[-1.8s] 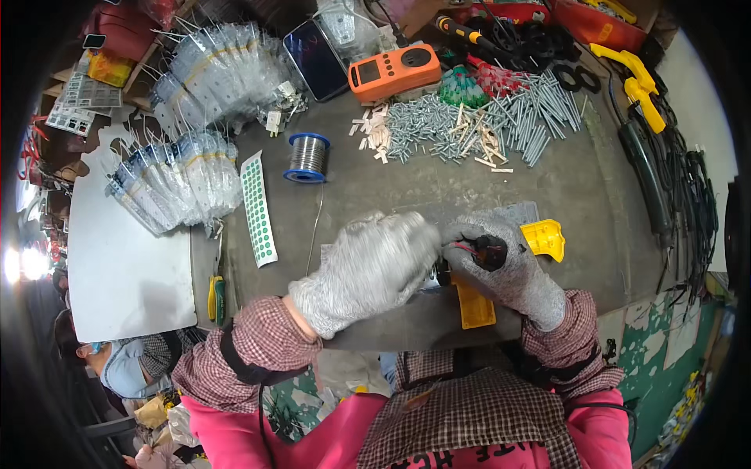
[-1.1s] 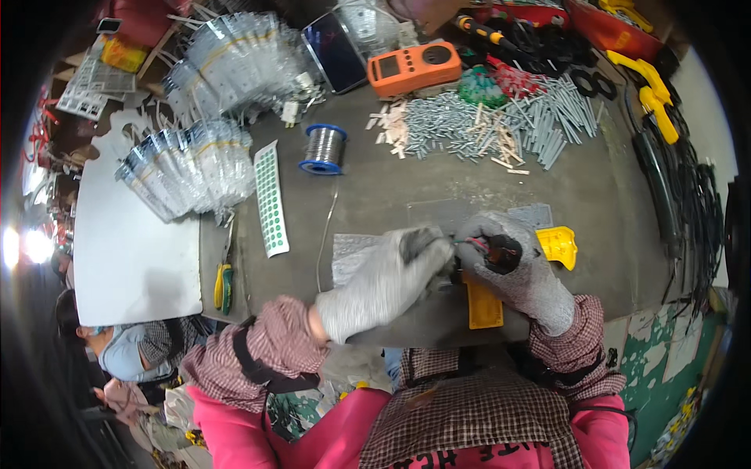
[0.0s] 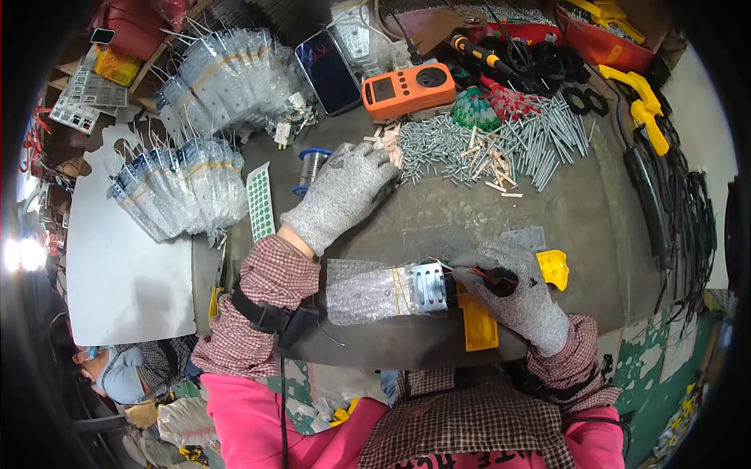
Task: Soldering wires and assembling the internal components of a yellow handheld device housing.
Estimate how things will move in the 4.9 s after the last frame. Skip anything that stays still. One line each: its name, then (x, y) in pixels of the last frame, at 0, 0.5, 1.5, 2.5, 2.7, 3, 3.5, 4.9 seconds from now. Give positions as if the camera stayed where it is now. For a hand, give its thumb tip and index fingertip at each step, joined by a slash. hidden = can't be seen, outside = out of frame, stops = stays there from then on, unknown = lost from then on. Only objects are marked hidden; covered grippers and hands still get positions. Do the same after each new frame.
black power cord: hidden hidden hidden (688, 220) (610, 172) (593, 174) (581, 176) (575, 172)
small white insulating sleeve: hidden (420, 259) (423, 284) stops
left hand: (384, 190)/(394, 171) (413, 265)/(414, 249) (440, 232)/(442, 219) (399, 277)/(402, 272) (402, 279)/(410, 273) (380, 290)/(386, 287) (453, 231)/(458, 201) (434, 214)/(439, 200)
right hand: (463, 283)/(462, 268) (462, 288)/(464, 268) (609, 182)/(607, 172) (677, 169)/(668, 171) (613, 150)/(624, 131) (563, 307)/(553, 256) (491, 225)/(489, 205) (486, 240)/(478, 233)

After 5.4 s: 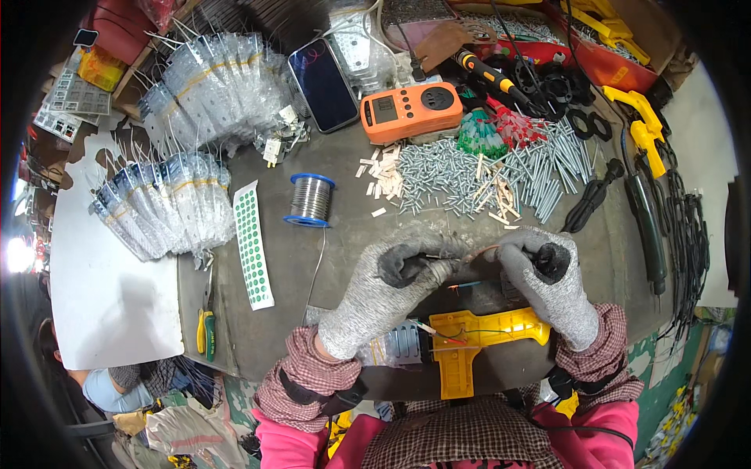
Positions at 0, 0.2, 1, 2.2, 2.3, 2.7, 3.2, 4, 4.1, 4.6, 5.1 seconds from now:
black power cord: (584, 208) (583, 209) (584, 214) (581, 210) (583, 210) (582, 211) (583, 212) (572, 243) (569, 243) (567, 252) (563, 249)
small white insulating sleeve: (434, 257) (432, 252) (454, 251) (447, 264) (462, 254) hidden hidden hidden hidden hidden hidden
left hand: (452, 270)/(456, 253) (450, 263)/(456, 248) (451, 272)/(447, 240) (465, 276)/(462, 259) (454, 274)/(452, 258) (447, 261)/(451, 261) (334, 295)/(343, 288) (421, 281)/(400, 275) (446, 315)/(422, 299) (451, 352)/(452, 338) (438, 325)/(441, 307)
right hand: (503, 257)/(494, 253) (491, 269)/(484, 264) (487, 256)/(476, 243) (478, 264)/(472, 257) (483, 258)/(475, 252) (465, 298)/(451, 249) (500, 254)/(485, 249) (457, 315)/(458, 317) (452, 321)/(453, 321) (459, 316)/(461, 313) (456, 322)/(460, 323)

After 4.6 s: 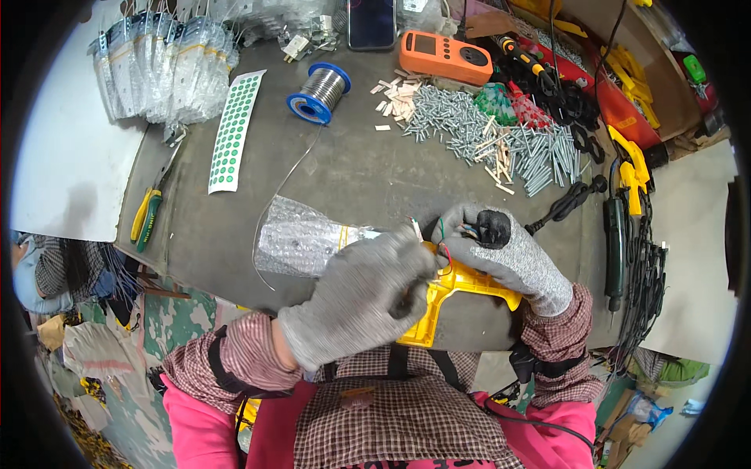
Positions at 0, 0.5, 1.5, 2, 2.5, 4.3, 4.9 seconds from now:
left hand: (420, 289)/(427, 270) (421, 246)/(424, 231) (425, 250)/(427, 217) (430, 259)/(431, 232) (427, 255)/(429, 235) (432, 270)/(448, 197) (428, 272)/(456, 217)
right hand: (446, 241)/(443, 244) (439, 250)/(437, 259) (464, 225)/(448, 211) (449, 242)/(445, 224) (447, 250)/(443, 240) (456, 277)/(456, 256) (448, 270)/(453, 246)

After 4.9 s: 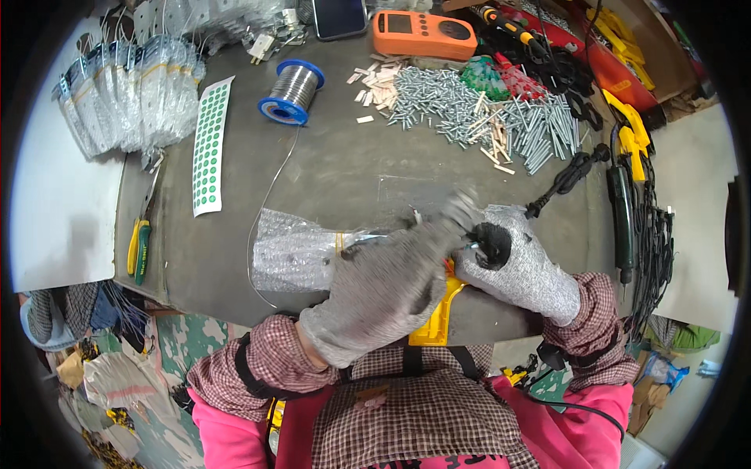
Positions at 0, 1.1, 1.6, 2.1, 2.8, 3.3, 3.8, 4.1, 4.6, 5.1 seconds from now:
yellow heat gun housing with wrapped metal barrel: (448, 279) (438, 271) (443, 277) (451, 267) (444, 271) (446, 271) (451, 259) (450, 259) stops
black power cord: (570, 176) (574, 173) (583, 174) (600, 177) (610, 189) (610, 192) (617, 193) (616, 192) (616, 193) (605, 177)
left hand: (433, 271)/(456, 212) (424, 254)/(433, 179) (424, 264)/(457, 197) (420, 245)/(433, 219) (437, 246)/(424, 230) (413, 263)/(450, 219) (456, 257)/(420, 227) (446, 244)/(412, 236) (443, 254)/(419, 264) (360, 126)/(356, 114)
right hand: (453, 266)/(456, 240) (466, 258)/(452, 231) (450, 262)/(448, 238) (493, 270)/(480, 245) (458, 258)/(449, 250) (459, 257)/(453, 247) (468, 253)/(453, 240) (463, 253)/(449, 239) (465, 246)/(453, 240) (456, 239)/(454, 228)

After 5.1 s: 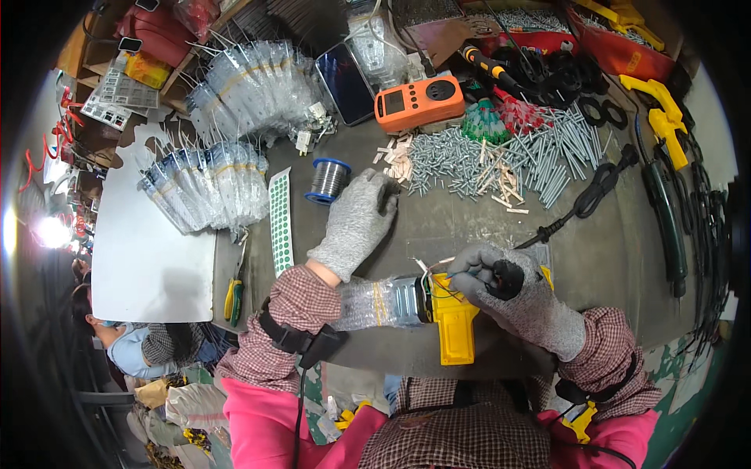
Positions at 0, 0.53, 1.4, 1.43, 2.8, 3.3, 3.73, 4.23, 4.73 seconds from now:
small white insulating sleeve: (386, 171) (380, 156) (441, 279) (442, 280) (459, 272) hidden hidden hidden hidden
solder wire spool with blue ends: (329, 181) (329, 181) (329, 181) (329, 181) (329, 181) (329, 181) (329, 181) (329, 181) (340, 192)
small switch with metal bracket: hidden hidden hidden hidden hidden hidden hidden (286, 158) (425, 323)
left hand: (392, 196)/(386, 186) (385, 188)/(381, 179) (431, 286)/(431, 272) (433, 287)/(434, 273) (453, 281)/(446, 263) (459, 269)/(454, 250) (279, 204)/(273, 194) (297, 163)/(284, 150) (400, 341)/(395, 302)
right hand: (457, 285)/(458, 275) (464, 276)/(462, 267) (464, 288)/(459, 278) (464, 288)/(460, 279) (469, 283)/(464, 258) (474, 274)/(474, 263) (484, 257)/(488, 246) (607, 257)/(605, 246) (429, 349)/(424, 280)

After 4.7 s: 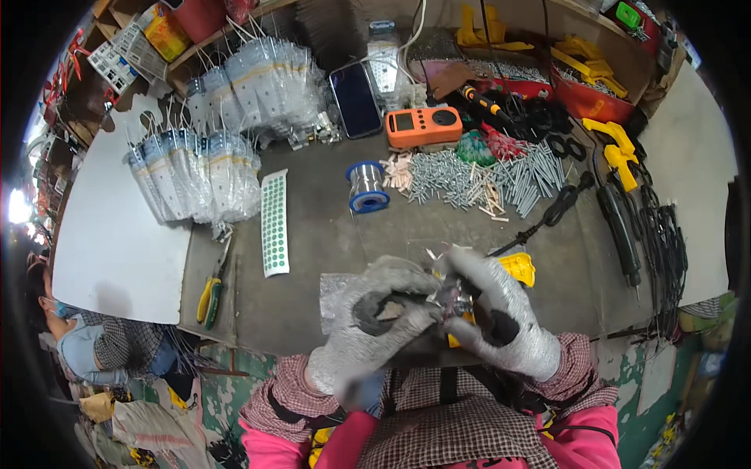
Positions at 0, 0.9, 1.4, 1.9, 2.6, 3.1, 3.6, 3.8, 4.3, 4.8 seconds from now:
yellow heat gun housing with wrapped metal barrel: (460, 303) (460, 303) (454, 288) (456, 289) (457, 285) (452, 275) stops
small switch with metal bracket: (449, 298) (539, 371) (520, 359) (515, 337) (508, 308) (458, 329) (461, 336) (471, 320) (464, 321) (464, 321)
black and orange soldering iron: (486, 106) (486, 106) (486, 106) (486, 106) (486, 106) (486, 106) (486, 106) (486, 106) (491, 98) (547, 262)
left hand: (427, 318)/(427, 277) (436, 380)/(451, 351) (365, 312)/(356, 290) (404, 329)/(403, 283) (365, 296)/(344, 255) (447, 351)/(463, 292) (448, 341)/(469, 291) (407, 338)/(427, 310) (381, 329)/(393, 309) (419, 273)/(425, 249)
right hand: (448, 327)/(453, 257) (546, 350)/(532, 345) (523, 314)/(510, 304) (481, 317)/(466, 300) (506, 332)/(532, 280) (472, 340)/(459, 320) (470, 347)/(459, 329) (475, 341)/(471, 308) (476, 100)/(475, 87) (591, 262)/(577, 248)

